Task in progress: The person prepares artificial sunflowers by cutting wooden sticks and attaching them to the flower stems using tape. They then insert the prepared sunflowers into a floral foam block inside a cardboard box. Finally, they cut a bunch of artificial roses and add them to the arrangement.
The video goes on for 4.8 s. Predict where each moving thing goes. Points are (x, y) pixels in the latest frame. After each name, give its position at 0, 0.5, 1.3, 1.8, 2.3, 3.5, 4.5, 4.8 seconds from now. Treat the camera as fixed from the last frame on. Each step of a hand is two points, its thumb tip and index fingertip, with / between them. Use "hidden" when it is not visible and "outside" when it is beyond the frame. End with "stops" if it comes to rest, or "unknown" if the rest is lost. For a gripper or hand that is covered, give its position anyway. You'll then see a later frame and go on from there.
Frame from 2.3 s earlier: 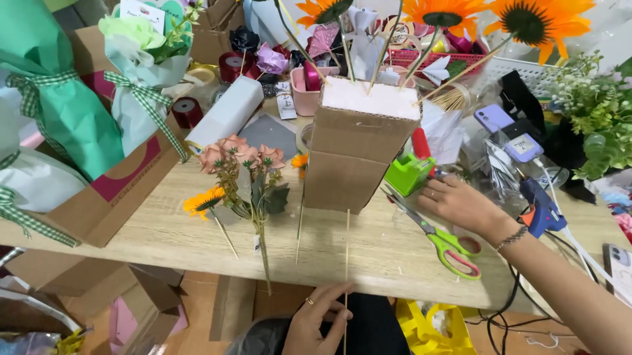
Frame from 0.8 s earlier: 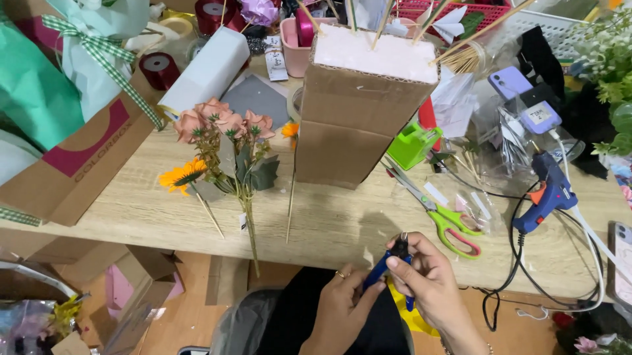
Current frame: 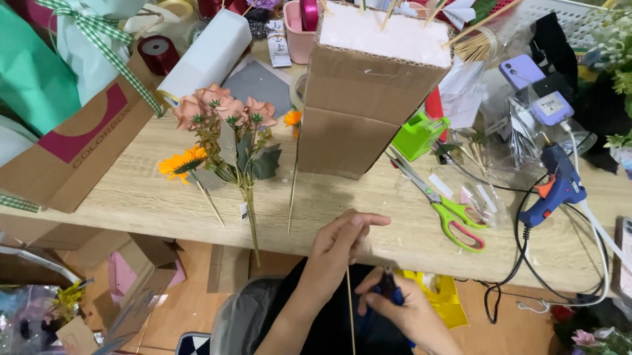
blue-handled cutting pliers: (385, 294) (414, 275) (405, 276) (392, 298) (391, 301) (393, 285) (391, 290) (390, 291)
long wooden skewer: (350, 291) (398, 252) (378, 267) (367, 271) (361, 275) (375, 276) (376, 280) (378, 283)
left hand: (359, 216)/(388, 221) (373, 261)/(370, 224) (384, 270)/(380, 265) (367, 290)/(376, 252) (362, 277)/(375, 251) (373, 283)/(391, 255) (371, 289)/(398, 263) (371, 288)/(400, 265)
right hand: (364, 296)/(359, 294) (388, 266)/(388, 263) (384, 265)/(382, 258) (388, 298)/(372, 278) (377, 308)/(396, 306) (379, 286)/(378, 289) (381, 298)/(388, 306) (382, 299)/(391, 303)

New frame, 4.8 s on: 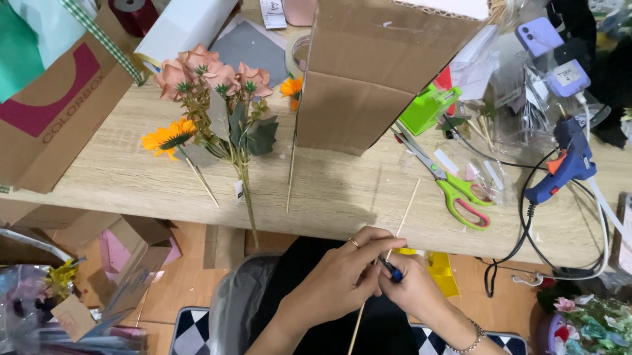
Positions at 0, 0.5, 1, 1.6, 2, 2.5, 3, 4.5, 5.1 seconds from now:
blue-handled cutting pliers: (392, 269) (422, 196) (420, 191) (401, 173) (415, 184) stops
long wooden skewer: (383, 263) (366, 260) (353, 269) (298, 282) (255, 253) (244, 251) (298, 240) (302, 222) (301, 232)
long-stemmed artificial sunflower: (292, 92) (292, 92) (292, 92) (292, 92) (291, 92) (281, 67) (295, 64) (306, 67) (267, 84)
left hand: (375, 269)/(406, 244) (366, 224)/(388, 192) (355, 231)/(367, 198) (299, 245)/(292, 212) (254, 248)/(251, 228) (236, 244)/(245, 237) (294, 238)/(288, 223) (297, 231)/(277, 212) (300, 235)/(307, 236)
right hand: (383, 277)/(392, 281) (427, 215)/(434, 197) (418, 187)/(435, 170) (395, 179)/(395, 168) (283, 183)/(304, 192) (286, 171)/(292, 184) (306, 212)/(310, 219) (303, 226)/(304, 228) (426, 144)/(419, 142)

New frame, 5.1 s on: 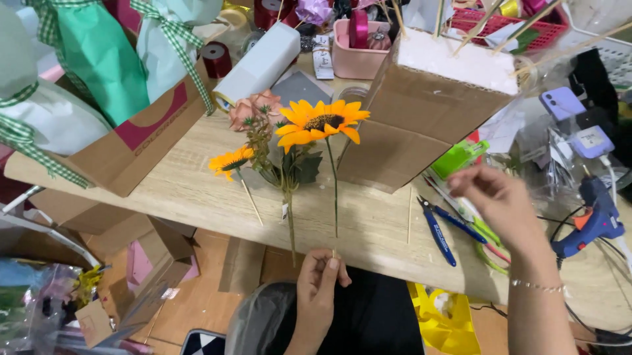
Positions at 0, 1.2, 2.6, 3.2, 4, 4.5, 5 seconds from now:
long wooden skewer: (335, 256) (365, 265) (387, 268) (411, 266) (416, 279) (433, 295) (434, 292)
long-stemmed artificial sunflower: (323, 126) (383, 138) (450, 126) (498, 131) (572, 164) (560, 145) (624, 169)
left hand: (334, 259)/(340, 261) (361, 268)/(369, 272) (381, 278)/(385, 282) (405, 276)/(404, 284) (408, 294)/(407, 291) (424, 304)/(431, 301) (428, 298)/(424, 303)
right hand: (454, 188)/(448, 186) (502, 170)/(498, 159) (510, 161)/(505, 162) (414, 273)/(416, 272) (413, 266)/(424, 287) (434, 305)/(425, 285) (438, 293)/(434, 288)

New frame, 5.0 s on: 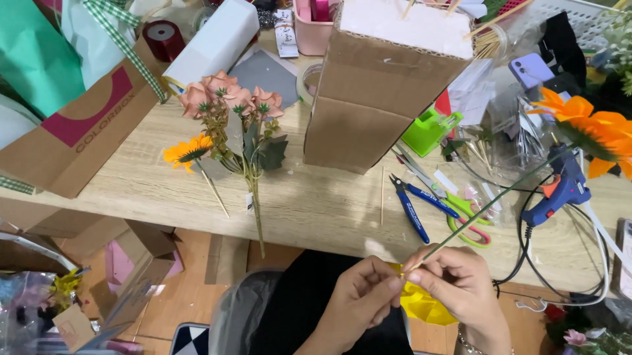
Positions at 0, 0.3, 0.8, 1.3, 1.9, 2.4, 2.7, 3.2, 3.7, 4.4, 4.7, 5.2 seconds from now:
long wooden skewer: (407, 273) (410, 269) (413, 266) (418, 272) (414, 266) (413, 268) (412, 264) (412, 265) (411, 261) (405, 260) (409, 257) (415, 273)
long-stemmed artificial sunflower: (588, 135) (537, 101) (573, 105) (562, 101) (559, 100) (566, 104) (557, 97) (542, 99) (548, 95) (541, 99) (569, 115) (573, 107)
left hand: (400, 279)/(397, 285) (397, 275)/(403, 288) (404, 274)/(408, 284) (416, 288)/(402, 288) (405, 273)/(409, 292) (408, 278)/(396, 281) (403, 272)/(395, 280) (410, 277)/(400, 273) (400, 270)/(408, 282) (408, 277)/(400, 272) (398, 269)/(397, 274) (401, 276)/(407, 289)
right hand: (410, 274)/(406, 270) (408, 275)/(402, 264) (418, 271)/(412, 258) (418, 270)/(429, 271) (415, 271)/(414, 269) (415, 270)/(408, 252) (417, 264)/(410, 254) (416, 268)/(407, 264) (417, 262)/(414, 262) (410, 258)/(408, 250) (408, 259)/(408, 251) (418, 277)/(425, 267)

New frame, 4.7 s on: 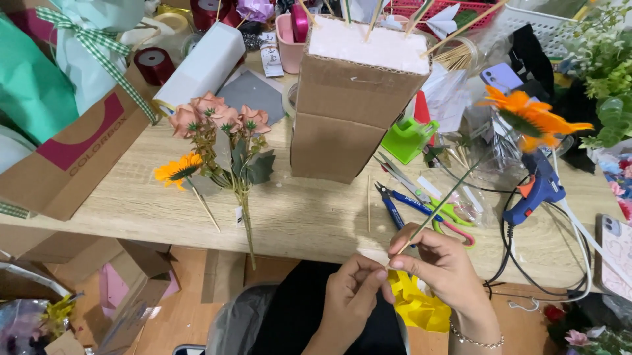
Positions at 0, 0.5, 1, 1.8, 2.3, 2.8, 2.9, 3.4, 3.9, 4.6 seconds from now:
long wooden skewer: (393, 259) (398, 273) (398, 271) (384, 254) (393, 229) (395, 213) (399, 217) (398, 179) (473, 61) (446, 24)
long-stemmed artificial sunflower: (526, 118) (527, 111) (542, 130) (475, 171) (523, 173) (507, 142) (505, 141) (504, 22) outside outside
left hand: (384, 271)/(384, 276) (386, 278)/(393, 291) (382, 279)/(388, 292) (362, 261)/(378, 257) (366, 233)/(383, 237) (364, 214)/(379, 214) (369, 214)/(385, 215) (380, 194)/(399, 189) (457, 83)/(478, 21) (393, 93)/(407, 63)
right hand: (392, 261)/(392, 253) (398, 276)/(405, 266) (399, 273)/(392, 271) (469, 201)/(448, 190) (517, 196)/(467, 197) (498, 174)/(456, 202) (496, 174)/(463, 203) (419, 194)/(408, 196) (433, 104)/(432, 94) (438, 31)/(443, 24)

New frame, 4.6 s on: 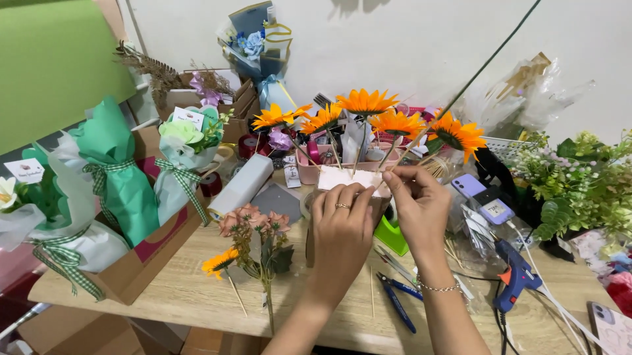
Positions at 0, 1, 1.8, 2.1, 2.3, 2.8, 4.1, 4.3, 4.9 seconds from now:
long wooden skewer: (392, 170) (392, 172) (388, 173) (390, 172) (386, 176) (384, 181) (385, 180) (386, 178) (383, 183)
long-stemmed artificial sunflower: (489, 61) (463, 68) (459, 38) (469, 42) (476, 45) (471, 64) (457, 72) (453, 69) (463, 76)
right hand: (388, 173)/(390, 170) (379, 186)/(379, 184) (376, 188)/(375, 188) (380, 180)/(387, 168) (389, 168)/(387, 172) (385, 175)/(385, 183) (379, 184)/(378, 193) (381, 184)/(380, 187) (447, 101)/(425, 117)

